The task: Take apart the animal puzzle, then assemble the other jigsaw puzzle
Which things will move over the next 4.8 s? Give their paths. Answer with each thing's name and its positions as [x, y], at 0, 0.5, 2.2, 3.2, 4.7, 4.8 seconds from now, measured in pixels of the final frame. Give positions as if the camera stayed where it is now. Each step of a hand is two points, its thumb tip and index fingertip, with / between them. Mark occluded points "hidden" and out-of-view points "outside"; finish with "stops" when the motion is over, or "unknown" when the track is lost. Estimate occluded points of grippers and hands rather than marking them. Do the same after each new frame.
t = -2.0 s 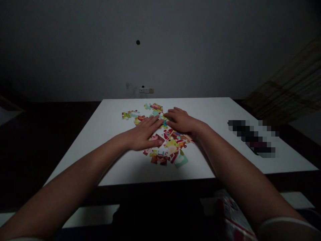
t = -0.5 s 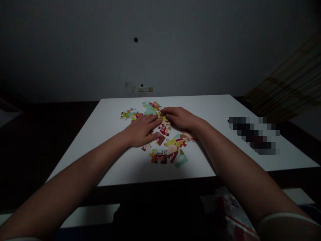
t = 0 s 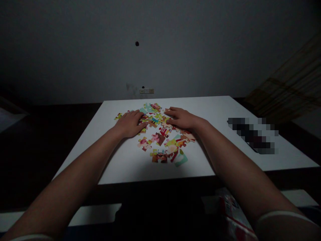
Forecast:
teal and brown puzzle piece: [156, 121] [156, 121] [156, 121] [156, 121] [169, 131] [170, 130]
left hand: [149, 123]/[144, 116] [158, 134]/[159, 125] [154, 128]/[158, 123] [146, 122]/[145, 114] [145, 132]/[144, 115] [146, 131]/[145, 114]
right hand: [168, 122]/[165, 113] [171, 117]/[168, 112] [178, 113]/[177, 111] [182, 113]/[180, 110] [173, 136]/[167, 123] [173, 137]/[168, 124]

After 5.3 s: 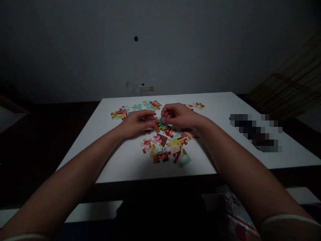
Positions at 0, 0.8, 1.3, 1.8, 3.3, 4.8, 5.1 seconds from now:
teal and brown puzzle piece: [163, 125] [147, 125] [147, 119] [151, 121] [148, 125] [145, 153] [147, 153]
brown and white puzzle piece: [160, 155] [160, 156] [158, 122] [157, 118] [148, 116] [147, 138] [149, 137]
left hand: [155, 124]/[156, 117] [148, 120]/[148, 117] [148, 116]/[147, 113] [151, 121]/[148, 115] [151, 121]/[149, 115] [147, 152]/[156, 141] [151, 145]/[155, 138]
right hand: [164, 123]/[163, 119] [170, 157]/[160, 150] [159, 128]/[155, 120] [159, 121]/[159, 120] [154, 120]/[154, 118] [159, 115]/[154, 119] [193, 85]/[185, 90]

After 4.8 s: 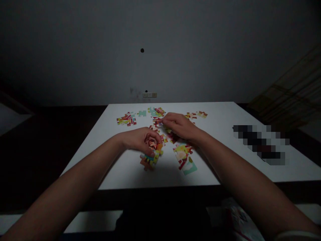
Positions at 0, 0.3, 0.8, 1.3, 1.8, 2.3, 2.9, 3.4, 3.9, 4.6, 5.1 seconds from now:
brown and white puzzle piece: [152, 144] [154, 144] [156, 145] [155, 147] [156, 148] [156, 149] [154, 148] stops
left hand: [153, 158]/[161, 148] [157, 152]/[161, 145] [161, 147]/[165, 142] [158, 150]/[162, 144] [155, 153]/[154, 144] [156, 154]/[153, 150] [141, 119]/[142, 117] [143, 121]/[138, 113] [145, 133]/[145, 116] [146, 122]/[145, 115] [145, 121]/[144, 114]
right hand: [165, 123]/[160, 126] [198, 95]/[190, 99] [207, 93]/[201, 98] [200, 94]/[196, 100] [164, 142]/[158, 135] [170, 141]/[162, 135] [175, 123]/[170, 124] [178, 120]/[174, 121] [183, 112]/[178, 112] [226, 97]/[224, 99] [231, 102]/[230, 104]

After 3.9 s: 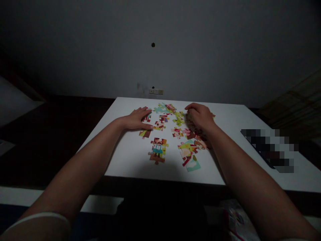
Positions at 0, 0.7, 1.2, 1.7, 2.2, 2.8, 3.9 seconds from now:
yellow and brown puzzle piece: [210, 114] [210, 114] [210, 114] [210, 114] [202, 113] [201, 110] [185, 115]
left hand: [152, 128]/[152, 112] [153, 117]/[152, 110] stops
right hand: [191, 110]/[186, 110] [239, 98]/[236, 100] [243, 104]/[242, 106] [215, 104]/[213, 103] [205, 117]/[205, 111] [203, 106]/[201, 103] [189, 110]/[188, 109]

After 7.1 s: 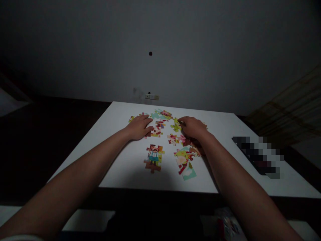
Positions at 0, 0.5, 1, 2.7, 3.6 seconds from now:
red striped and yellow puzzle piece: [167, 114] [167, 114] [167, 114] [166, 114] [172, 118]
left hand: [153, 127]/[154, 121] [153, 126]/[153, 121] [156, 131]/[154, 120] [144, 118]/[145, 113] [144, 118]/[145, 113]
right hand: [182, 126]/[178, 122] [192, 118]/[189, 111] [182, 122]/[182, 118] [166, 118]/[169, 115] [174, 122]/[172, 116]

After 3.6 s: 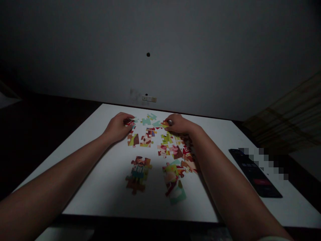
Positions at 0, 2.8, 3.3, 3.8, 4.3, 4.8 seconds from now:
red striped and yellow puzzle piece: [165, 125] [174, 121] stops
red and pink puzzle piece: hidden hidden [192, 136] [192, 135] [204, 122] [206, 130]

